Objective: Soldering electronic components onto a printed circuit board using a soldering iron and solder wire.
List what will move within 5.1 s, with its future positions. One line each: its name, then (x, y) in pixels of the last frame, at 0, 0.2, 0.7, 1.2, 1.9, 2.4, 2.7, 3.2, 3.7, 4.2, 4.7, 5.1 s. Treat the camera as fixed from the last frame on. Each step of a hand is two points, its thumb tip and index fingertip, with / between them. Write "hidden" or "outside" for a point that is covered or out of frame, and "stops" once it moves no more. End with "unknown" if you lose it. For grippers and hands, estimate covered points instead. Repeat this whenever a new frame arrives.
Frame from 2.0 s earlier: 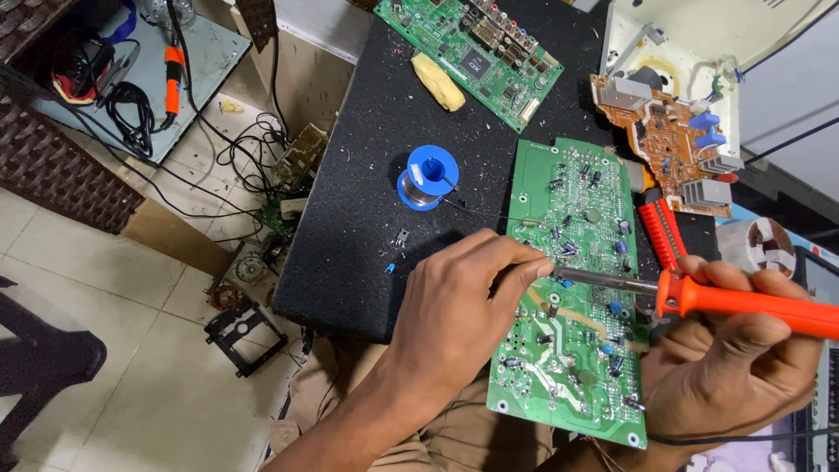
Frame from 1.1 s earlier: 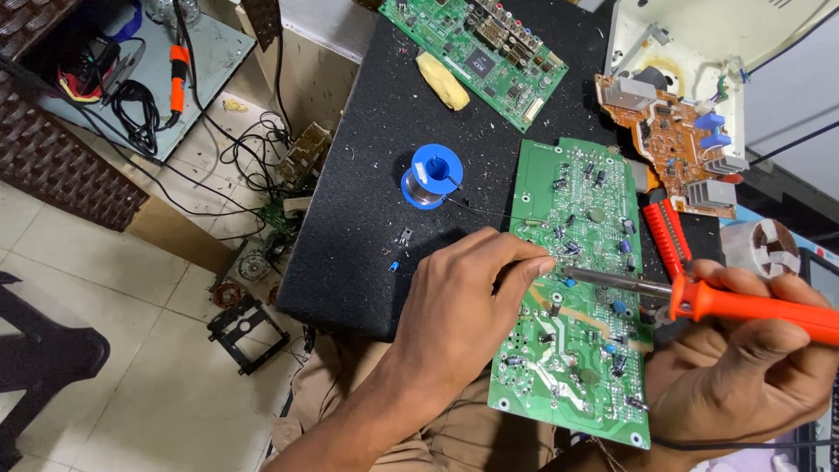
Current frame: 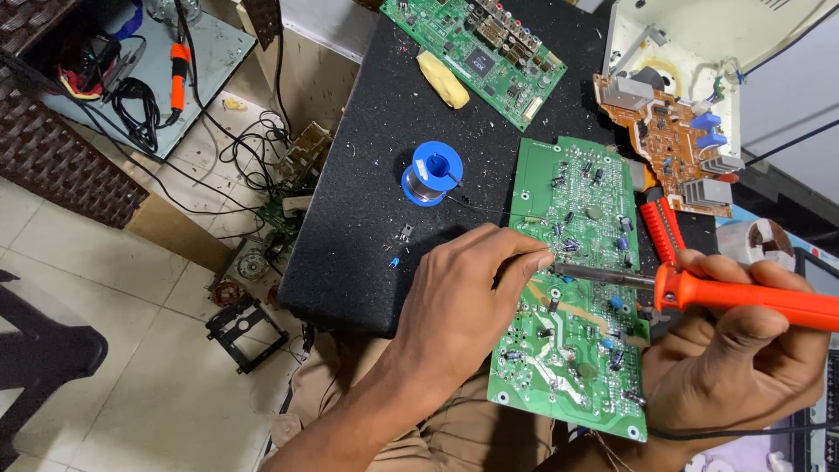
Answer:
right hand: (769, 316)/(766, 271) (768, 315)/(767, 273) (759, 311)/(758, 268) (756, 315)/(760, 273) (785, 324)/(773, 280) (770, 320)/(767, 271) (764, 313)/(761, 269) (779, 314)/(774, 270) (767, 310)/(762, 269) (776, 317)/(770, 273) (760, 307)/(758, 265) (779, 319)/(773, 274)

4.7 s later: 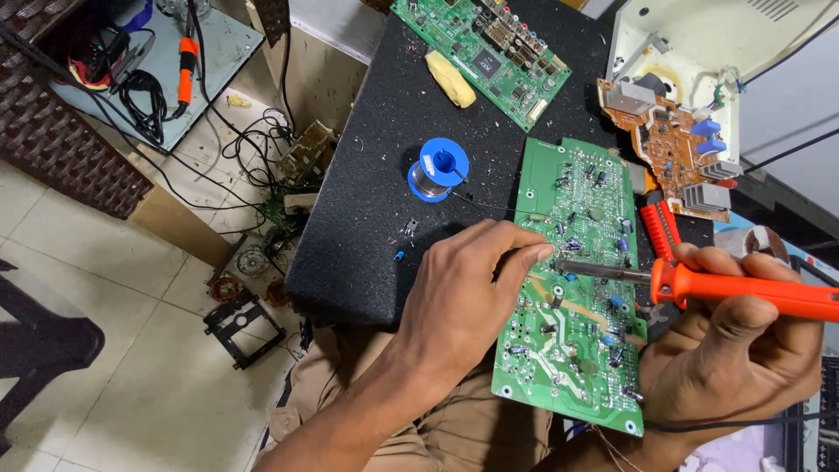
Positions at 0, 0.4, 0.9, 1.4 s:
right hand: (759, 303)/(757, 265) (777, 315)/(772, 273) (769, 307)/(765, 269) (769, 309)/(766, 267)

